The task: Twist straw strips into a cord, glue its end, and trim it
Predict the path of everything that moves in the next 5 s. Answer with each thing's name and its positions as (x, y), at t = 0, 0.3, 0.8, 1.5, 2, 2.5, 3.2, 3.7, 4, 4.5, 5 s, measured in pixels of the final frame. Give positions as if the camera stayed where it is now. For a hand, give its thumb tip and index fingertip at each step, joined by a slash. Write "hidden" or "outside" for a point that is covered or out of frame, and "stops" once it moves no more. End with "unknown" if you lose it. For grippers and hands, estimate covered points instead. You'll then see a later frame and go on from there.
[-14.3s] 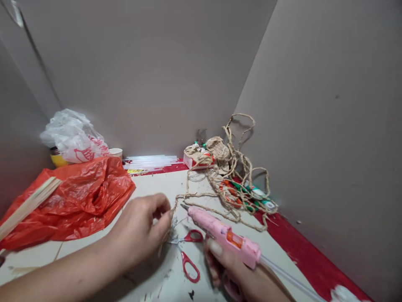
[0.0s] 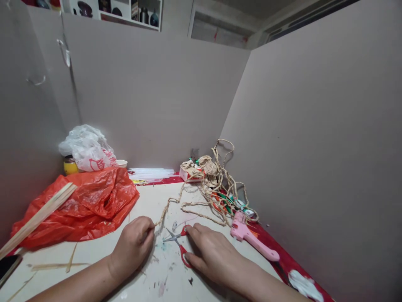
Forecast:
red-handled scissors: (178, 240) (183, 243) (188, 240) (176, 250) (176, 249) (174, 247) (176, 244) (176, 255) (177, 253) (176, 247) (180, 254)
twisted straw cord: (166, 208) (166, 207) (168, 207) (171, 207) stops
left hand: (149, 230)/(153, 235) (149, 228)/(153, 235) (154, 236)/(154, 245) (156, 240)/(161, 246) (156, 243)/(162, 244) (156, 243)/(162, 246) (154, 242)/(154, 251) (157, 231)/(148, 233) (158, 226)/(147, 228) (157, 225)/(149, 226) (156, 225)/(149, 224)
right hand: (191, 255)/(188, 239) (194, 251)/(194, 249) (199, 254)/(202, 253) (185, 263)/(189, 264) (185, 259)/(188, 262) (185, 259)/(188, 263) (185, 253)/(191, 256) (186, 269)/(188, 271) (186, 267)/(192, 270) (183, 256)/(184, 260) (189, 261)/(190, 266)

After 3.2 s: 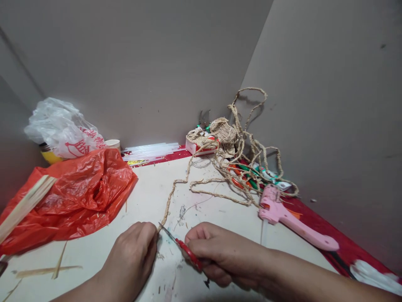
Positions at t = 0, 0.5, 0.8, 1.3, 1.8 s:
red-handled scissors: (179, 243) (181, 254) (182, 251) (181, 241) (186, 250)
left hand: (152, 238)/(152, 249) (154, 225)/(143, 229) (153, 221)/(140, 224) (152, 220)/(141, 223) (151, 220)/(140, 220)
right hand: (192, 256)/(201, 262) (196, 274)/(198, 277) (196, 270)/(203, 275) (191, 253)/(193, 256) (198, 261)/(201, 264)

